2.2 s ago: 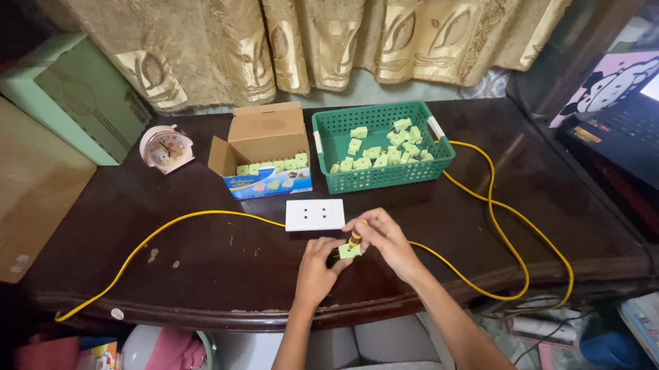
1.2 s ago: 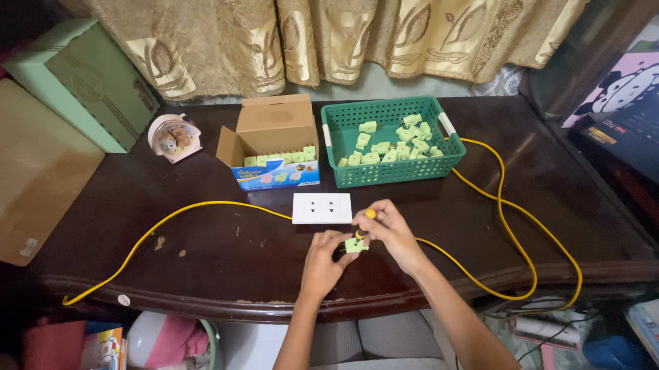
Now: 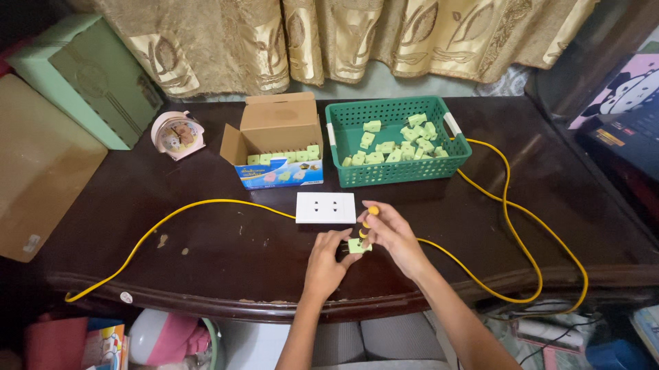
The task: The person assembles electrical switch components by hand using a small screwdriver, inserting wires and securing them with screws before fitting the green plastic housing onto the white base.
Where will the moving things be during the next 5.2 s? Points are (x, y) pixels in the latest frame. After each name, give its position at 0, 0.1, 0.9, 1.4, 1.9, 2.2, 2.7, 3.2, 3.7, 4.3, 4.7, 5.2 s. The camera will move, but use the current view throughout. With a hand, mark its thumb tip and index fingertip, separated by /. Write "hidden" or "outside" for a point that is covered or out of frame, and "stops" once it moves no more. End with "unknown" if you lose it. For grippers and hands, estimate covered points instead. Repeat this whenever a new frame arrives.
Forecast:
yellow and maroon screwdriver: (368, 222) (369, 223) (378, 224) (380, 221) (389, 219) (393, 225) (392, 227) (390, 226) (389, 229) (389, 229) (384, 230) (372, 236)
light green plug housing: (359, 246) (359, 245) (363, 262) (363, 262) (363, 262) (358, 250) stops
metal plug prong: hidden hidden hidden hidden hidden hidden hidden hidden hidden (342, 242) (346, 223) (344, 220)
left hand: (360, 258)/(351, 231) (360, 257)/(351, 231) (364, 274)/(342, 227) (372, 264)/(356, 235) (367, 274)/(357, 250) (358, 263)/(352, 246) (359, 265)/(355, 261) (362, 260)/(355, 248) (357, 254)/(352, 247) (340, 242)/(340, 244) (340, 228)/(341, 226) (343, 227)/(340, 216)
right hand: (368, 216)/(362, 205) (367, 218)/(363, 207) (384, 213)/(378, 210) (388, 214)/(382, 210) (391, 231)/(399, 231) (392, 234)/(401, 224) (392, 235)/(399, 225) (390, 236)/(397, 225) (388, 238)/(394, 227) (389, 237)/(395, 229) (379, 235)/(387, 224) (364, 237)/(361, 234)

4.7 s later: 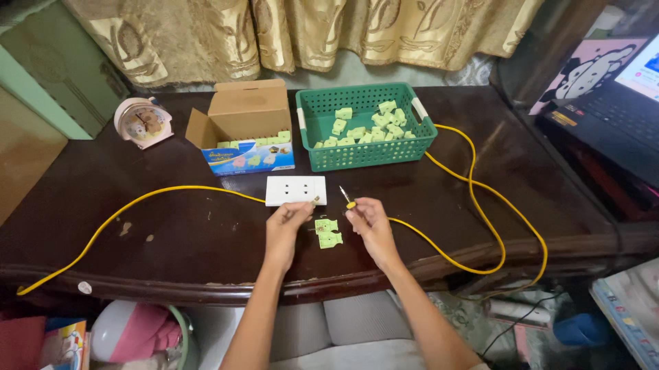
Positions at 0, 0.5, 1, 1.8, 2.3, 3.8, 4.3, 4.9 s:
yellow and maroon screwdriver: (353, 208) (341, 213) stops
right hand: (348, 213)/(356, 202) (333, 214)/(330, 211) (333, 214)/(332, 210) (330, 219)/(339, 211) (332, 215)/(340, 212) (332, 214)/(337, 209) stops

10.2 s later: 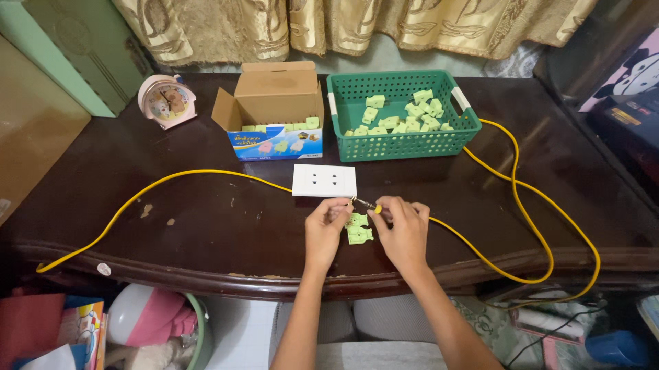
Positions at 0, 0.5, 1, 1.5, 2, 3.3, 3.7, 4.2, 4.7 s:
metal plug prong: (353, 201) (352, 202) (345, 200) (328, 210) hidden hidden hidden hidden hidden
metal plug prong: hidden hidden (346, 223) (346, 223) (346, 222) (347, 199) (344, 202) stops
left hand: (352, 210)/(350, 202) (352, 209)/(350, 201) (343, 208)/(341, 201) (324, 216)/(322, 211) (341, 222)/(337, 225) (347, 209)/(343, 199) (347, 211)/(344, 202) (348, 213)/(346, 205) (349, 215)/(347, 206)

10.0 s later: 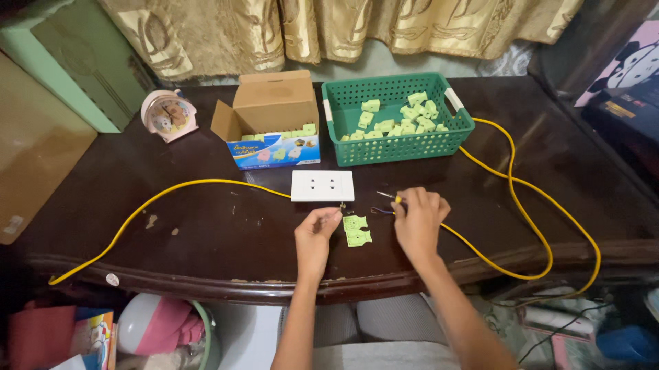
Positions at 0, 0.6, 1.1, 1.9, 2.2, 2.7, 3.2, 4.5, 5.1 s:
yellow and maroon screwdriver: (401, 199) (415, 191) stops
metal plug prong: hidden hidden hidden (329, 214) (328, 215) (342, 214) stops
metal plug prong: (341, 207) (342, 208) (348, 217) (346, 219) (345, 221) (346, 219) (340, 226) (345, 226) (346, 226)
left hand: (339, 215)/(338, 208) (340, 215)/(339, 209) (343, 222)/(337, 203) (329, 222)/(323, 218) (327, 217)/(321, 222) (335, 221)/(338, 210) (340, 219)/(339, 206) (338, 221)/(344, 219) (337, 217)/(341, 226)
right hand: (394, 206)/(400, 198) (395, 213)/(399, 211) (376, 219)/(376, 214) (384, 218)/(382, 216) (383, 219)/(381, 217) (379, 217)/(376, 215) (379, 222)/(375, 219) stops

